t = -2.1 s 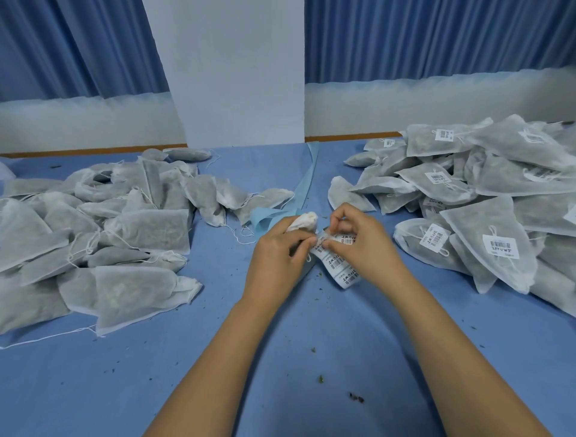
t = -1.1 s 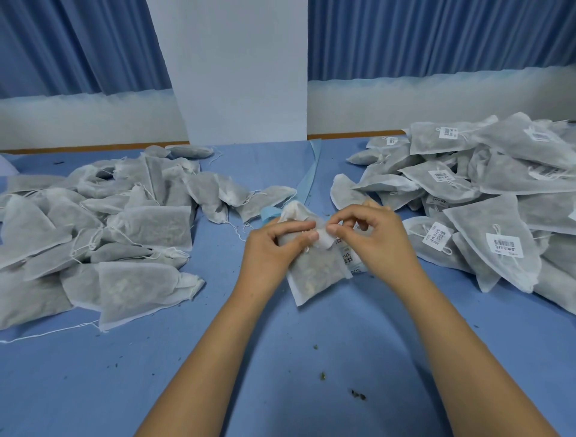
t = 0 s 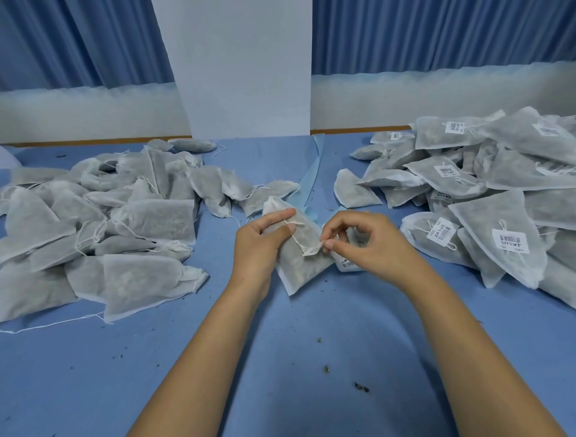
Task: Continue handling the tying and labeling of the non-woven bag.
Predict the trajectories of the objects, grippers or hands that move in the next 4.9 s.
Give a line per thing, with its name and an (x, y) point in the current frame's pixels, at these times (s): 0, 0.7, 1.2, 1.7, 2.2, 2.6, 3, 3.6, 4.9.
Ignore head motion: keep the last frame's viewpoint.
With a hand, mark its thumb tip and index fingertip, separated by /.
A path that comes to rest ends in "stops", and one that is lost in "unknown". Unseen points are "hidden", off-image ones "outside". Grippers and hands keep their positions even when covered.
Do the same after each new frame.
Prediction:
white non-woven drawstring bag: (300, 252) (312, 256) (307, 252) (315, 251) (348, 232) (420, 225) (465, 170) stops
white non-woven drawstring bag: (146, 284) (146, 284) (146, 284) (146, 284) (146, 284) (146, 284) (146, 284) (146, 284) (262, 245)
white barcode label: (311, 243) (309, 225) (305, 223) (314, 232) (350, 215) (423, 209) (471, 159) stops
left hand: (294, 226)/(295, 210) (313, 238)/(318, 213) (308, 222)/(310, 199) (311, 213)/(285, 173) (357, 192)/(339, 177) (448, 216)/(423, 239) (478, 199)/(441, 192) (358, 222)/(378, 218) (277, 238)/(274, 214)
right hand: (323, 244)/(324, 245) (320, 225)/(319, 225) (324, 237)/(312, 229) (320, 224)/(328, 222) (368, 219)/(361, 225) (454, 238)/(441, 243) (503, 190)/(478, 196) (360, 232)/(353, 222) (287, 245)/(286, 248)

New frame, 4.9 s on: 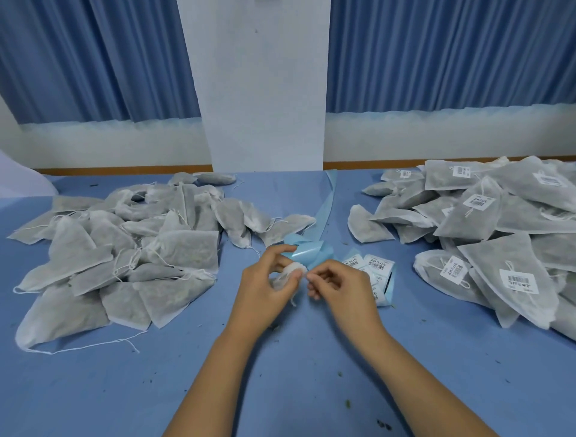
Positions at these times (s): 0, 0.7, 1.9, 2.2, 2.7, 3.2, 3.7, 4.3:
white non-woven drawstring bag: (286, 278) (295, 285) (274, 319) (278, 307) (280, 319) (281, 328) (279, 331) (265, 336)
left hand: (300, 271)/(297, 249) (303, 274)/(312, 266) (300, 281)/(309, 270) (310, 289)/(311, 287) (302, 272)/(307, 278) (304, 276)/(312, 285) (310, 272)/(317, 284) (305, 282)/(306, 291)
right hand: (308, 278)/(307, 281) (317, 282)/(308, 280) (310, 283)/(303, 288) (320, 275)/(318, 277) (306, 283)/(306, 290) (314, 276)/(315, 281) (315, 274)/(317, 278) (361, 254)/(355, 257)

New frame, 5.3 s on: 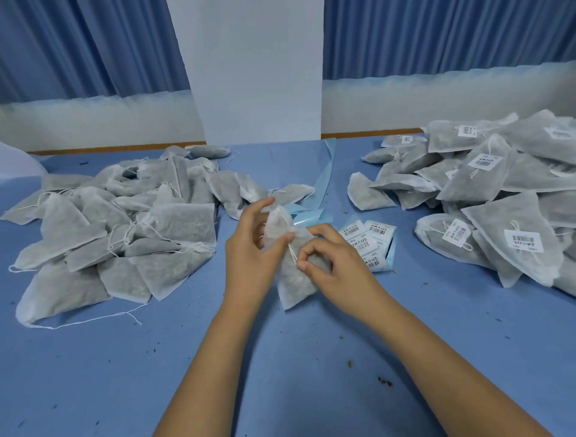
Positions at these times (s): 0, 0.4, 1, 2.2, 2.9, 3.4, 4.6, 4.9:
white non-woven drawstring bag: (292, 263) (318, 229) (340, 221) (339, 222) (330, 215) (311, 226) (310, 232) (314, 233)
roll of barcode labels on blue backing: (371, 244) (365, 244) (367, 248) (362, 253) (362, 251) (367, 248) (365, 256) (365, 256)
white barcode label: hidden hidden hidden hidden (346, 227) (371, 228) (336, 222) (336, 219)
left hand: (291, 234)/(277, 198) (306, 210)/(299, 192) (351, 236)/(350, 225) (341, 236)/(344, 230) (328, 218)/(331, 213) (309, 212)/(307, 204) (308, 212)/(303, 203) (313, 220)/(312, 203)
right hand: (298, 264)/(297, 265) (348, 238)/(360, 220) (354, 220)/(350, 226) (350, 237)/(347, 232) (343, 210)/(335, 230) (366, 211)/(358, 224) (344, 221)/(347, 234) (346, 221)/(349, 231)

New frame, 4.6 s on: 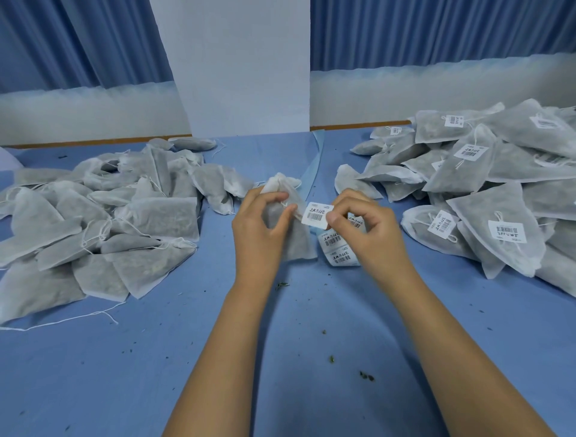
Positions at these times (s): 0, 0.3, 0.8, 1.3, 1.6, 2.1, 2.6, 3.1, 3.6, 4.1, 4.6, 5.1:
white non-woven drawstring bag: (292, 225) (297, 226) (316, 240) (316, 242) (315, 243) (314, 242) (312, 237) (316, 234) (329, 229) (408, 234) (425, 164) (364, 196)
white barcode label: (317, 214) (316, 212) (316, 218) (320, 213) (320, 214) (315, 214) (315, 220) (324, 222) (328, 212) (424, 212) (447, 148) hidden
left hand: (291, 204)/(285, 195) (296, 213)/(294, 195) (315, 225)/(322, 200) (312, 222)/(323, 199) (308, 205)/(318, 196) (299, 198)/(317, 190) (306, 205)/(308, 189) (311, 218)/(311, 185) (338, 198)/(330, 194) (432, 215)/(413, 240) (446, 175)/(424, 192) (424, 220)/(446, 224)
right hand: (325, 214)/(329, 227) (327, 214)/(329, 224) (323, 220)/(326, 232) (326, 218)/(336, 228) (323, 218)/(332, 226) (318, 221)/(325, 233) (317, 220)/(320, 235) (312, 222)/(341, 246) (343, 210)/(343, 215) (447, 221)/(435, 235) (506, 204)/(516, 205) (416, 241)/(411, 234)

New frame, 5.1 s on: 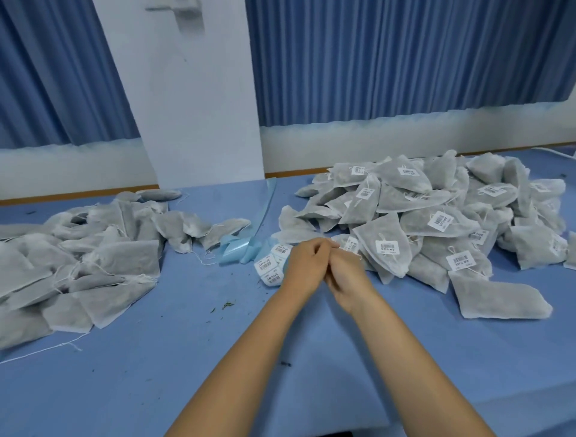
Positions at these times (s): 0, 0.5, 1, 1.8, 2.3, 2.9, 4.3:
white non-woven drawstring bag: (110, 299) (110, 299) (187, 269) (218, 271) (228, 279) (209, 287) (209, 284)
left hand: (325, 243)/(341, 245) (174, 286)/(160, 271) (175, 270)/(175, 268) (219, 249)/(222, 261) (237, 260)/(243, 255) (233, 257)/(232, 259) (229, 257)/(231, 259)
right hand: (319, 258)/(310, 252) (201, 295)/(194, 296) (208, 292)/(203, 270) (231, 263)/(235, 253) (249, 259)/(243, 258) (258, 246)/(249, 248) (244, 258)/(240, 262)

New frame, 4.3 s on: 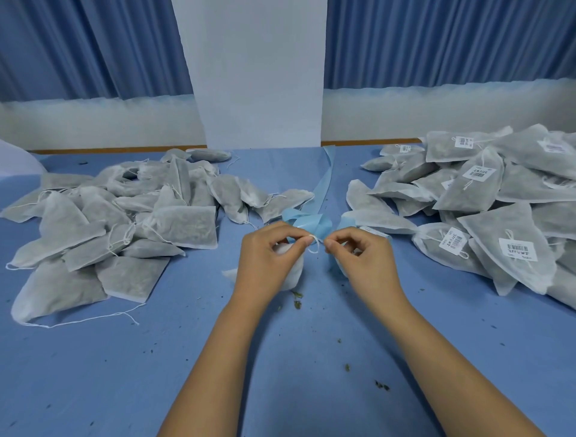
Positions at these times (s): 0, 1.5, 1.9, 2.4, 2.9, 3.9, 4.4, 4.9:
white non-woven drawstring bag: (286, 270) (287, 275) (290, 277) (276, 282) (280, 262) (298, 250) (324, 233) (330, 229)
roll of barcode labels on blue backing: (347, 252) (347, 252) (347, 252) (347, 252) (347, 252) (357, 253) (361, 252) (357, 243)
left hand: (309, 239)/(311, 242) (312, 241)/(318, 247) (319, 244)/(324, 244) (307, 239)/(311, 245) (281, 227)/(262, 255) (282, 240)/(288, 240) (324, 231)/(331, 227) (344, 255)/(344, 226)
right hand: (326, 241)/(323, 247) (316, 242)/(321, 244) (330, 239)/(329, 243) (351, 227)/(346, 232) (348, 223)/(345, 229) (343, 242)/(350, 232) (339, 248)/(348, 236) (345, 224)/(345, 235)

